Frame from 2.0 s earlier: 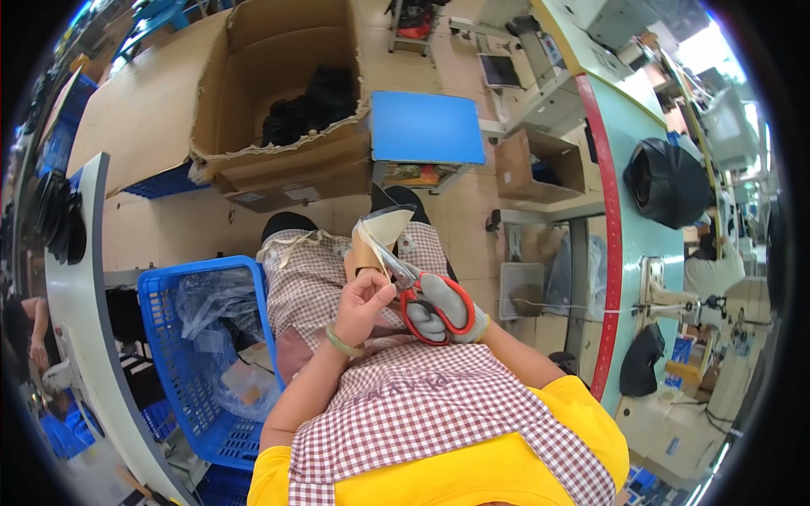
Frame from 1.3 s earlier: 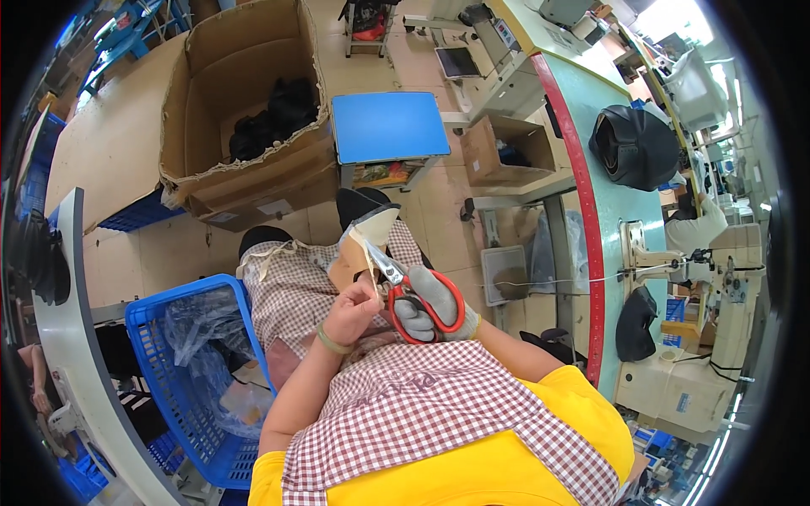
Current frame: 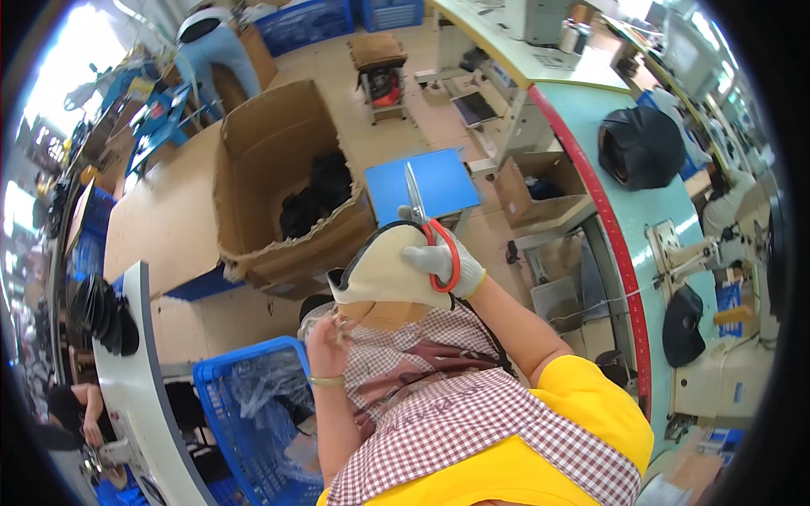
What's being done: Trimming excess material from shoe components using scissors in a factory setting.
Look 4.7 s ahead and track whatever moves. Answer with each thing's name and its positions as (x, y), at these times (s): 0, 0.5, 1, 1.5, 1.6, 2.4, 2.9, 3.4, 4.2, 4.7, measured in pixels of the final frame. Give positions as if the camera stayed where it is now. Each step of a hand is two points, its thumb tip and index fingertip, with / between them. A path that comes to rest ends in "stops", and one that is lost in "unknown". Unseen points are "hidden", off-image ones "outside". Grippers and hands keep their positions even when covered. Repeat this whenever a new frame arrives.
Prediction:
red-handled scissors: (428, 231) (450, 232) (481, 239) (629, 224) (661, 243) (657, 251) (646, 250) (487, 248) (422, 264) (421, 259)
black shoe upper with cream lining: (386, 276) (419, 294) (443, 260) (574, 172) (610, 140) (638, 135) stops
black shoe upper with cream lining: hidden hidden hidden hidden hidden hidden hidden (322, 414) (250, 370) (384, 323)
left hand: (325, 324)/(332, 321) (385, 370)/(403, 340) (378, 292)/(372, 285) (495, 221)/(502, 209) (538, 199)/(548, 189) (587, 165)/(601, 152) (302, 313)/(302, 309) (330, 413)/(333, 410) (296, 375)/(283, 372) (368, 385)/(374, 375)
right hand: (408, 255)/(399, 219) (433, 243)/(416, 217) (462, 244)/(479, 204) (611, 208)/(626, 198) (650, 225)/(665, 219) (653, 239)/(642, 252) (641, 235)/(636, 243) (475, 258)/(470, 229) (408, 279)/(400, 251) (404, 272)/(402, 246)

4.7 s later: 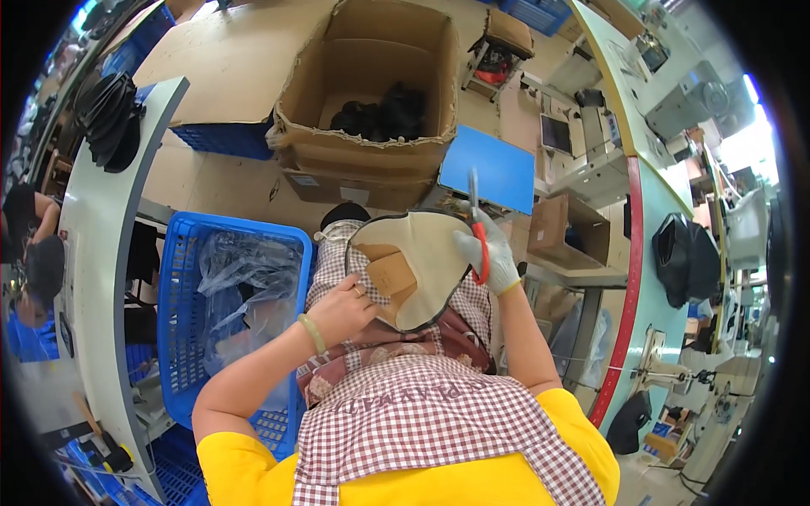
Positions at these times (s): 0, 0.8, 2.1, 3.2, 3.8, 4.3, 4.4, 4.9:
red-handled scissors: (478, 230) (491, 234) (485, 279) (459, 299) (453, 303) (462, 308) (463, 306) (459, 298)
black shoe upper with cream lining: (411, 268) (427, 252) (419, 232) (423, 232) (424, 237) (442, 238) stops
left hand: (360, 321)/(371, 313) (376, 226)/(392, 231) (407, 257)/(394, 244) (411, 267)/(413, 265) (414, 275)/(413, 277) (444, 289)/(445, 290) (444, 290)/(445, 292) (442, 309)/(439, 311)
right hand: (459, 232)/(466, 207) (469, 234)/(475, 213) (472, 284)/(480, 260) (465, 293)/(441, 287) (466, 291)/(441, 290) (472, 297)/(455, 295) (475, 297)/(456, 297) (475, 283)/(453, 278)

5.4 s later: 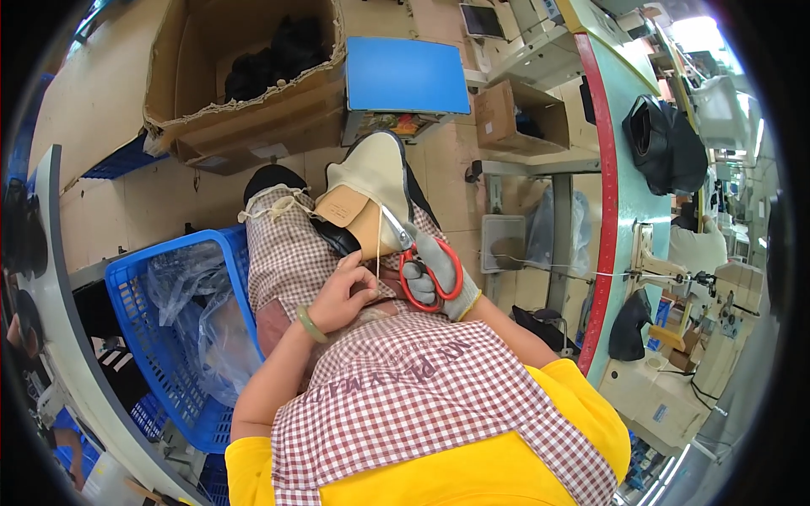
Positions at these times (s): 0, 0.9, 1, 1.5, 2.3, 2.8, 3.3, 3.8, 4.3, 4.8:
red-handled scissors: (413, 250) (412, 248) (414, 246) (423, 233) (424, 227) (414, 210) (387, 195) (383, 163) (400, 177) (411, 200)
left hand: (373, 295)/(372, 290) (373, 217)/(368, 215) (374, 216)/(370, 215) (376, 223)/(372, 226) (384, 227)/(379, 230) (391, 241)/(386, 238) (397, 248)/(393, 245) (395, 272)/(398, 255) (362, 248)/(370, 245) (360, 181)/(362, 187)
right hand: (422, 237)/(401, 233) (420, 240)/(404, 230) (420, 238)/(405, 228) (427, 228)/(408, 223) (424, 217)/(409, 218) (411, 193)/(412, 213) (384, 179)/(390, 200) (388, 147)/(384, 170) (397, 169)/(386, 165) (409, 199)/(406, 211)

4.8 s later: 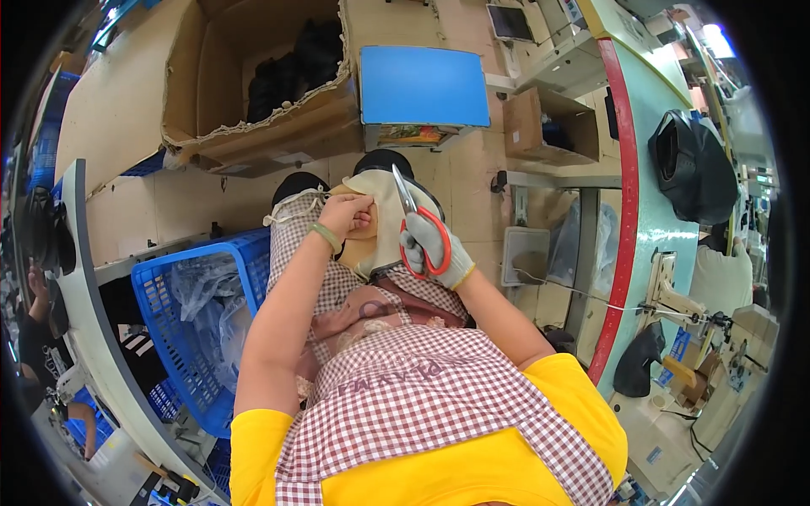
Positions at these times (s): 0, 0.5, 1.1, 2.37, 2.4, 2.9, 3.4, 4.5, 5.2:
red-handled scissors: (415, 221) (406, 250) (406, 239) (411, 213) (411, 213) (403, 200) (380, 197) (387, 208) (354, 224)
black shoe upper with cream lining: (382, 220) (391, 217) (389, 214) (379, 220) (380, 219) (376, 220) (366, 219) (372, 220) (323, 176)
left hand: (370, 197)/(373, 202) (373, 195)/(372, 201) (374, 194)/(374, 200) (366, 201)/(366, 207) (366, 202)/(366, 207) (366, 210)/(364, 214) (361, 226)/(362, 226) (336, 179)/(335, 181) (292, 203)/(295, 204)
right hand: (412, 220)/(409, 232) (414, 235)/(405, 258) (418, 216)/(403, 241) (407, 200)/(412, 223) (409, 198)/(414, 221) (399, 184)/(409, 208) (378, 179)/(382, 202) (373, 188)/(378, 211) (359, 213)/(332, 212)

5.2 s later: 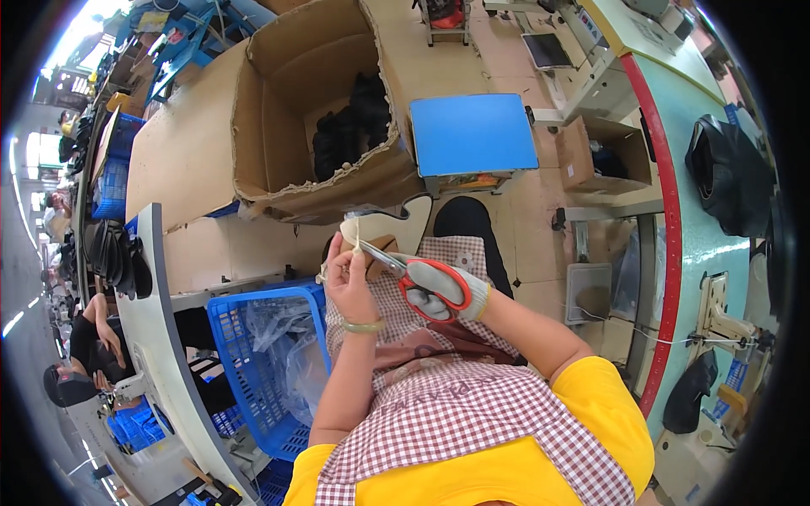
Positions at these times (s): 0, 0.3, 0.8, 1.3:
red-handled scissors: (410, 275) (425, 296) (438, 312) (437, 307)
black shoe upper with cream lining: (382, 231) (391, 254) (421, 260) (394, 254)
left hand: (356, 255)/(359, 256) (380, 281)/(384, 280) (404, 302)/(406, 303) (353, 291)/(360, 284)
right hand: (412, 265)/(391, 263) (433, 289)/(406, 282) (454, 302)/(428, 305) (444, 308)/(424, 304)

